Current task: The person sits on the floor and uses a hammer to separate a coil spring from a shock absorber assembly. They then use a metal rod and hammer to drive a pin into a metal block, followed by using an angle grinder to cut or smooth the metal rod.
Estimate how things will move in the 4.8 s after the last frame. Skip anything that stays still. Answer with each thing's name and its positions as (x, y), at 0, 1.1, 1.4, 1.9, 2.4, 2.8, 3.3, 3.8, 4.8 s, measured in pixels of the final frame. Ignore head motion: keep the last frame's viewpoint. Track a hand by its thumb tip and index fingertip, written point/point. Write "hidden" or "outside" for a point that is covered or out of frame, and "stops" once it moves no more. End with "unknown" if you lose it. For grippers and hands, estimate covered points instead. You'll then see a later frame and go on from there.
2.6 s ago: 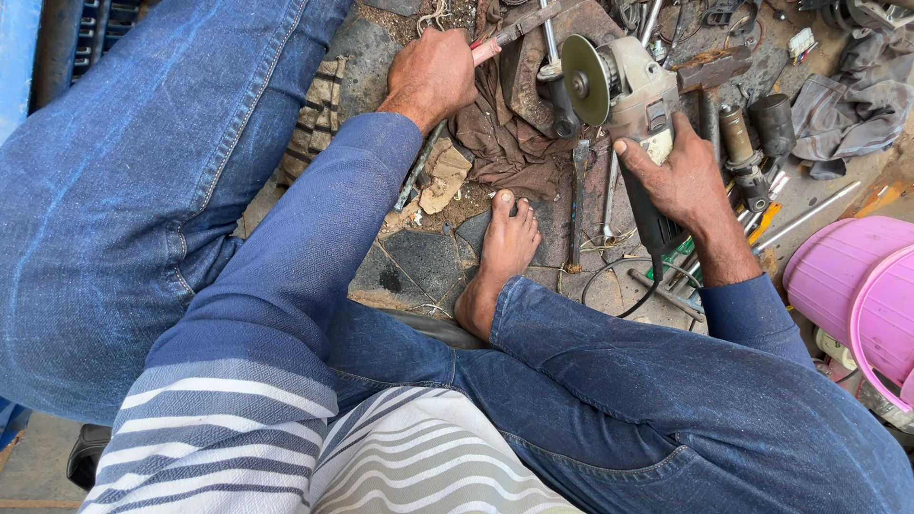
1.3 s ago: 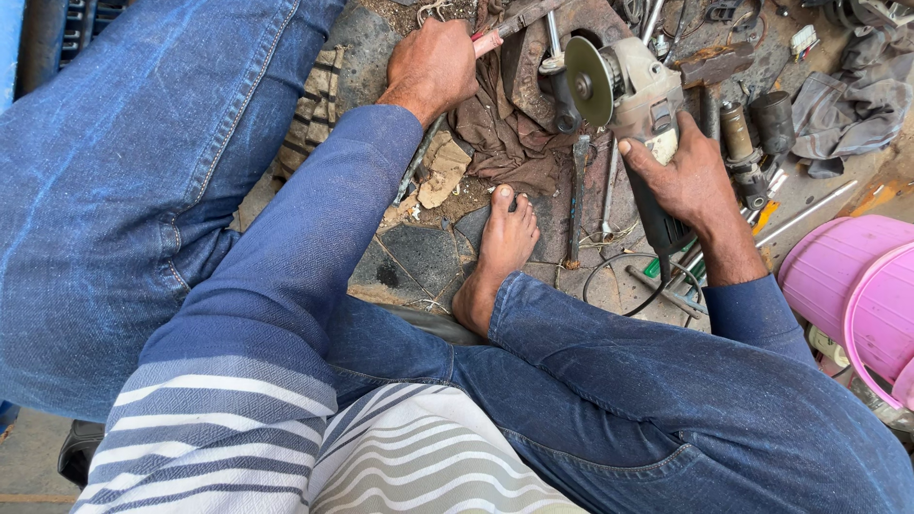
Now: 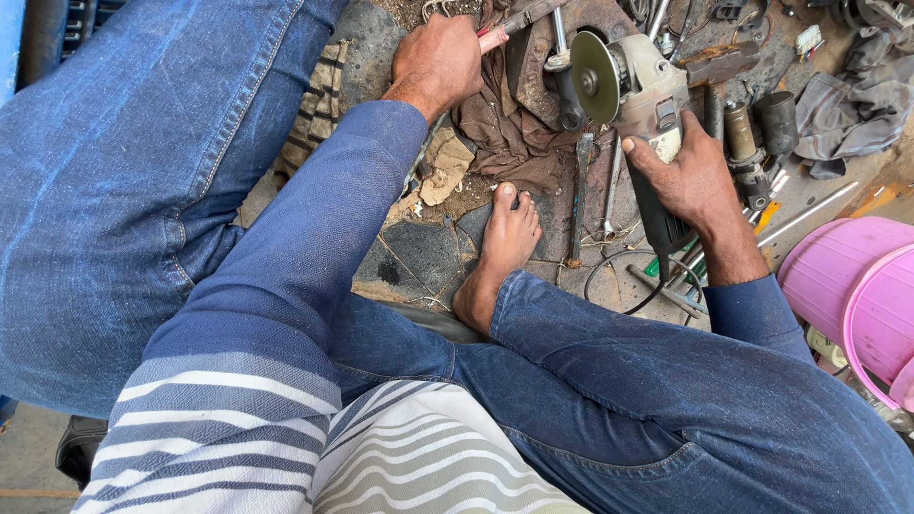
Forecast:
left hand: (471, 69)/(460, 46) (475, 64)/(459, 48) (483, 56)/(460, 50) (478, 58)/(459, 46) (488, 51)/(461, 35) (493, 47)/(461, 34) (492, 44)/(463, 33) (495, 42)/(463, 37) (484, 46)/(466, 39)

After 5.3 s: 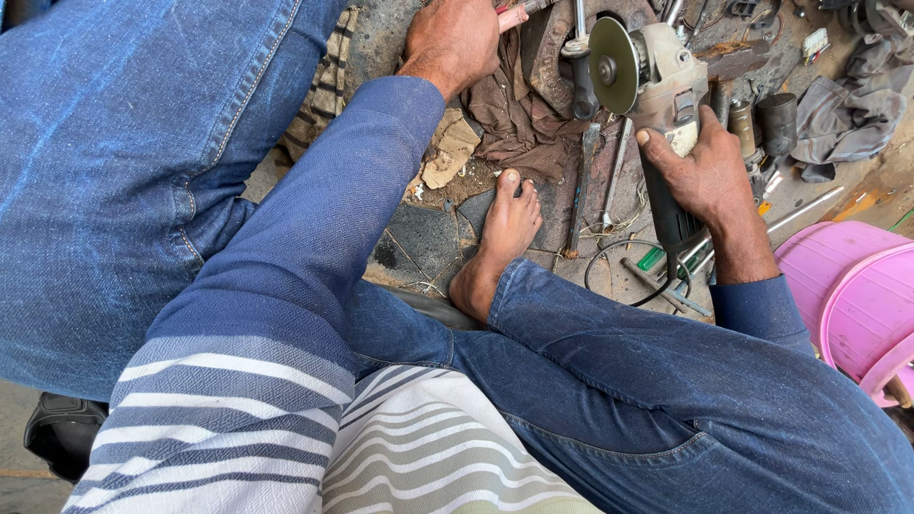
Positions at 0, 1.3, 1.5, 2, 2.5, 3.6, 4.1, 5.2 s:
left hand: (499, 35)/(488, 19) (503, 30)/(495, 18) (501, 32)/(493, 22) (505, 28)/(501, 16) (506, 27)/(496, 18) (506, 26)/(498, 18) (505, 26)/(492, 19) (487, 37)/(522, 9)

